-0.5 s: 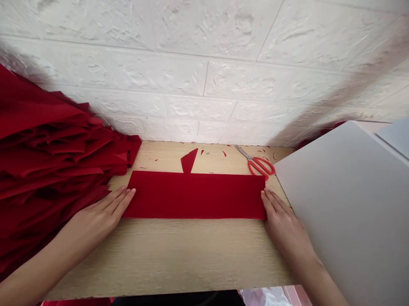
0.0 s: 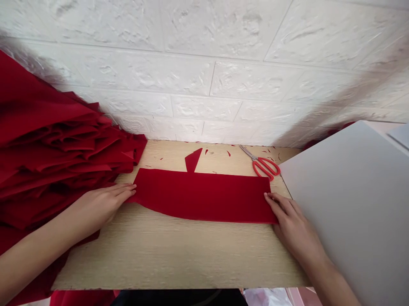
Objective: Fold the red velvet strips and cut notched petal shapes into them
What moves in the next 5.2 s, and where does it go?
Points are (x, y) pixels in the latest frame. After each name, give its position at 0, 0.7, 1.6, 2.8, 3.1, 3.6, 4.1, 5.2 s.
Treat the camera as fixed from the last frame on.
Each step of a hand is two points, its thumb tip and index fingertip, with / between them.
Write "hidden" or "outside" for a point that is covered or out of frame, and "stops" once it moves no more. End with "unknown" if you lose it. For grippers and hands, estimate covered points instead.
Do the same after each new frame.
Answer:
long red velvet strip: (202, 196) (205, 192) (198, 199) (194, 190) (193, 191) (194, 192) (194, 197) (199, 196)
left hand: (112, 198)/(133, 191) (128, 187)/(130, 188) unknown
right hand: (282, 215)/(264, 196) (273, 199)/(270, 205) (277, 203)/(273, 208) (265, 194)/(269, 203) (265, 193)/(269, 203) (266, 191)/(267, 199) (269, 190)/(268, 192) (268, 190)/(265, 186)

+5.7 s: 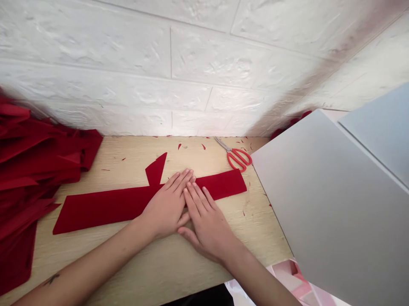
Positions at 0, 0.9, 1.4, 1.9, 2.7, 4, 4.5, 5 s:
long red velvet strip: (155, 200) (153, 198) (153, 198) (153, 198) (158, 198) (171, 197) (157, 218) (153, 208)
left hand: (196, 208)/(196, 178) (198, 210)/(194, 178) (199, 210)/(194, 178) (198, 211)/(194, 178) (193, 199)/(194, 176) (190, 198)/(178, 191) (110, 211)/(94, 219) unknown
right hand: (184, 220)/(186, 187) (201, 211)/(210, 182) (210, 203)/(214, 176) (231, 193)/(243, 177) (241, 186)/(241, 190) (259, 195)/(257, 200) (234, 174)/(235, 183) (215, 163)/(218, 170)

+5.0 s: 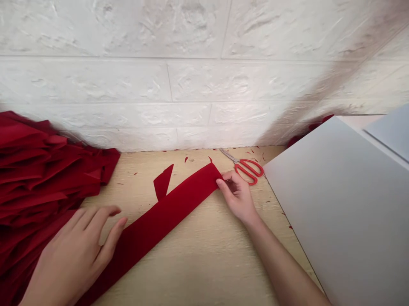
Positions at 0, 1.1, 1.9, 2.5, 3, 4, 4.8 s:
long red velvet strip: (155, 225) (174, 216) (172, 222) (171, 221) (170, 222) (170, 223) (177, 218)
right hand: (217, 179)/(221, 186) (216, 178)/(215, 181) (211, 179)/(212, 186) (210, 177)/(210, 183) (210, 179)/(210, 184) (211, 180)/(211, 185) (217, 195)/(216, 193)

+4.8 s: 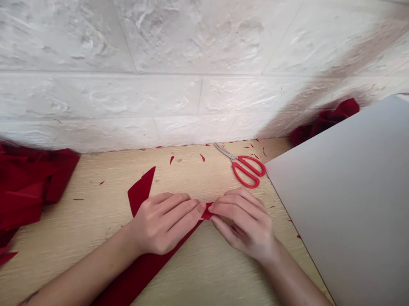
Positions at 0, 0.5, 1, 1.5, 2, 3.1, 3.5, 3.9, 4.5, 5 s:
long red velvet strip: (150, 265) (148, 262) (145, 263) (131, 264) (134, 271) (132, 277) (130, 285) (131, 280) (131, 281) outside
left hand: (197, 215)/(203, 209) (199, 211)/(202, 208) (198, 200)/(206, 193) (196, 203)/(202, 204) (197, 199)/(203, 208) (195, 201)/(204, 210) (202, 205)/(203, 211) (198, 195)/(195, 206) (196, 191)/(190, 203) (199, 196)/(191, 208)
right hand: (212, 213)/(210, 215) (210, 210)/(209, 213) (214, 210)/(208, 215) (211, 212)/(203, 218) (207, 197)/(207, 197) (204, 198)/(205, 186) (205, 199)/(208, 190) (208, 199)/(210, 188) (210, 199)/(214, 190) (214, 206)/(226, 177)

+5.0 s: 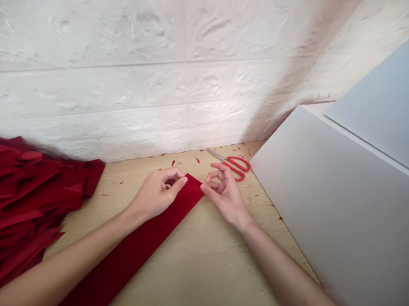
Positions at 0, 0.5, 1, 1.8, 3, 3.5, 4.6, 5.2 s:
long red velvet strip: (139, 244) (131, 254) (134, 255) (148, 242) (131, 257) (124, 260) (119, 253) (123, 253)
small triangular red velvet piece: (148, 185) (148, 185) (148, 185) (148, 185) (148, 185) (148, 185) (148, 185) (141, 190)
left hand: (189, 178)/(185, 189) (183, 184)/(179, 193) (184, 186)/(181, 196) (177, 180)/(172, 190) (196, 188)/(188, 198) (193, 188)/(185, 197) (193, 242)/(197, 204) (147, 232)/(142, 225)
right hand: (200, 185)/(210, 168) (197, 196)/(198, 181) (191, 198)/(199, 206) (197, 194)/(206, 188) (194, 193)/(206, 206) (195, 197)/(207, 209) (199, 193)/(203, 200) (201, 193)/(205, 203)

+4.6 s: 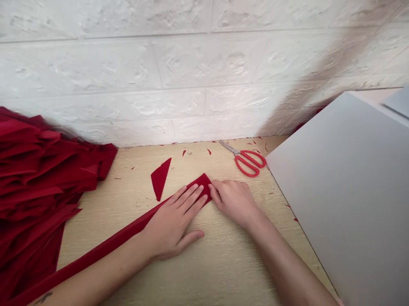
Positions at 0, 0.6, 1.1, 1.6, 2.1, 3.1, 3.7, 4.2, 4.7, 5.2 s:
long red velvet strip: (131, 234) (135, 234) (141, 233) (128, 233) (127, 227) (124, 221) (131, 212) (141, 206) stops
left hand: (202, 233)/(208, 196) (158, 218)/(152, 211) (154, 210)/(148, 219) (117, 209)/(112, 223) (144, 212)/(157, 198) (191, 203)/(194, 178) (200, 184)/(201, 169) (211, 171)/(208, 181) (208, 168)/(202, 180) (208, 171)/(203, 179)
right hand: (211, 185)/(213, 192) (212, 185)/(216, 195) (217, 181)/(228, 196) (210, 191)/(213, 200) (210, 189)/(211, 198) (211, 188)/(213, 197) (215, 181)/(218, 194) (216, 180)/(219, 192) (214, 177)/(216, 189) (216, 177)/(217, 186)

